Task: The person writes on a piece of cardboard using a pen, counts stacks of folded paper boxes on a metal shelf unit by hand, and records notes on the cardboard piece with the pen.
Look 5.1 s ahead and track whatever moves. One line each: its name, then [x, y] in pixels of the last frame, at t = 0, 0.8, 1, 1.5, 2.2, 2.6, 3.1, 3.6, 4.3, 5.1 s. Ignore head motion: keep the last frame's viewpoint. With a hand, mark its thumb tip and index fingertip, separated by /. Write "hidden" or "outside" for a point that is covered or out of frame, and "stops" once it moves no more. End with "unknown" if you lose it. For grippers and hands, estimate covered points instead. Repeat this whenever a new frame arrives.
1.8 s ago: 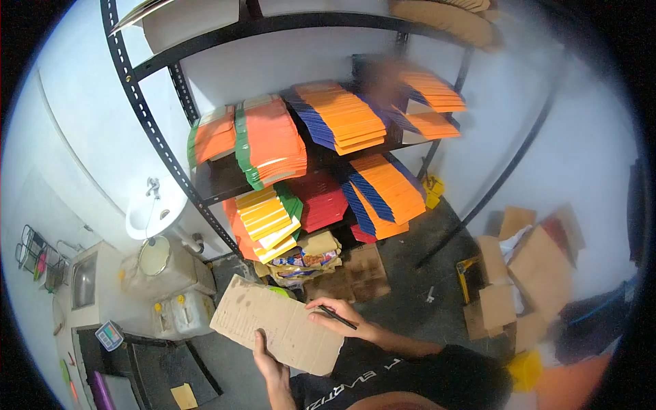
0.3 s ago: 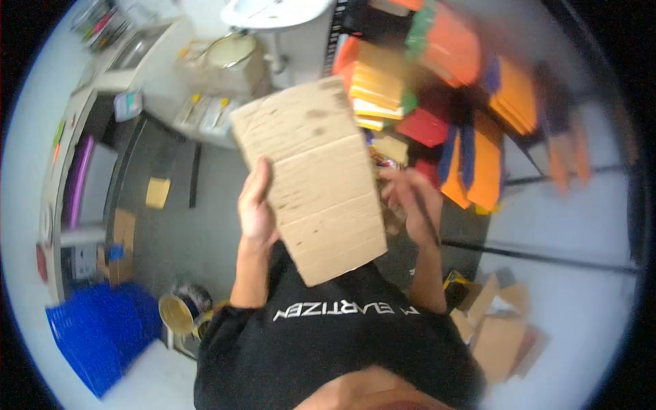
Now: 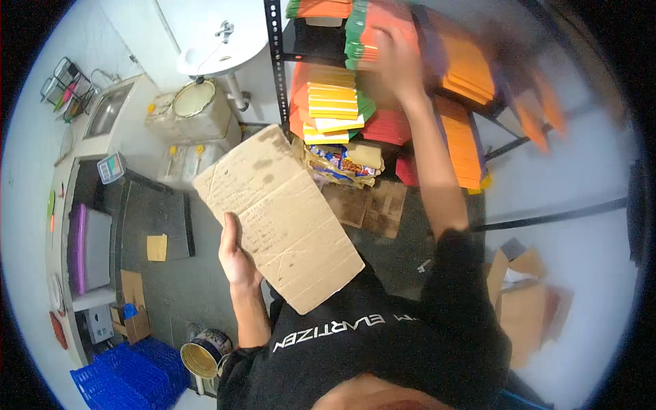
brown cardboard sheet with handwritten notes: [279, 217] [265, 219] [263, 218] [256, 219] [255, 215] [258, 210] [265, 208] [268, 211] [273, 216] [274, 209]
black pen: [377, 220] [335, 225] [333, 225] [330, 224] [342, 232] [348, 226] [354, 226] [356, 228] [392, 201] [388, 218]
left hand: [225, 217]/[241, 195] [225, 240]/[249, 207] [220, 238]/[243, 204] [253, 242]/[253, 212] [261, 242]/[251, 212] [265, 236]/[255, 207] [272, 235]/[262, 206] [260, 237]/[261, 210] [221, 221]/[245, 196] [283, 234]/[273, 206]
right hand: [377, 36]/[377, 26] [300, 223]/[295, 213] [297, 219]/[291, 208] [297, 221]/[292, 206] [292, 219]/[293, 216] [298, 216]/[299, 209] [306, 212]/[308, 207] [308, 213]/[308, 209] [357, 174]/[350, 163] [366, 194]/[358, 174]

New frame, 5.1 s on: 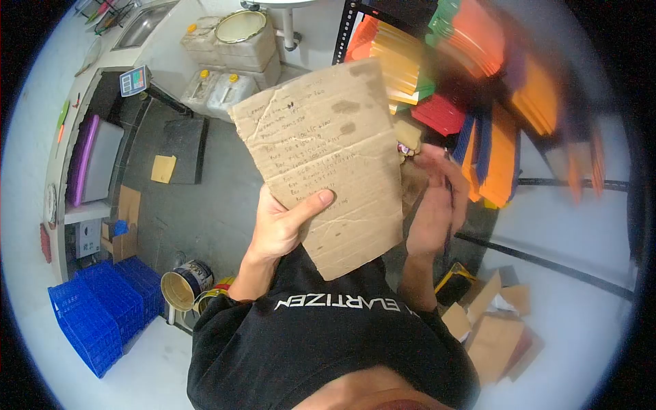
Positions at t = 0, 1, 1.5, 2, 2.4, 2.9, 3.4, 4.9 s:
brown cardboard sheet with handwritten notes: [325, 164] [333, 165] [342, 166] [408, 157] [475, 153] [483, 166] [479, 161] [405, 162]
black pen: [449, 217] [414, 223] [446, 201] [551, 236] [604, 260] [532, 224] [525, 228] hidden
left hand: [328, 196]/[324, 159] [344, 205]/[341, 167] [326, 178]/[314, 144] [391, 146]/[381, 130] [440, 136]/[447, 130] [458, 166]/[463, 142] [454, 168]/[458, 147] [383, 114]/[403, 110]
right hand: [437, 184]/[432, 157] [365, 191]/[375, 190] [407, 184]/[410, 173] [585, 260]/[592, 234] [606, 240]/[602, 217] [502, 197]/[519, 193] [494, 195]/[513, 193] [504, 181]/[494, 180]

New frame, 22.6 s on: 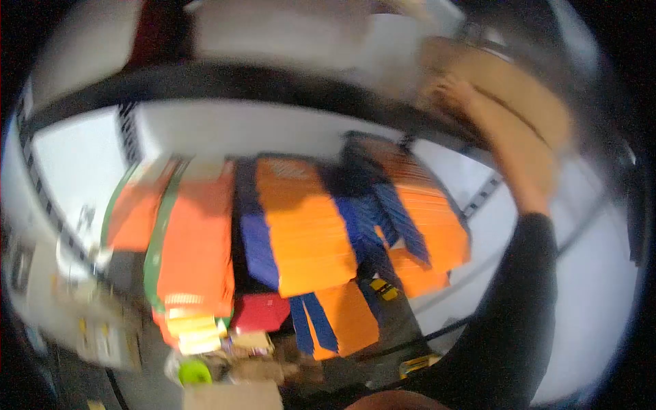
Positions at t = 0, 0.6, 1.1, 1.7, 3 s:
brown cardboard sheet with handwritten notes: [233, 400] outside outside outside outside
left hand: outside/[208, 407] outside outside outside outside
right hand: [442, 102]/[439, 93] [462, 72]/[464, 77] outside outside outside

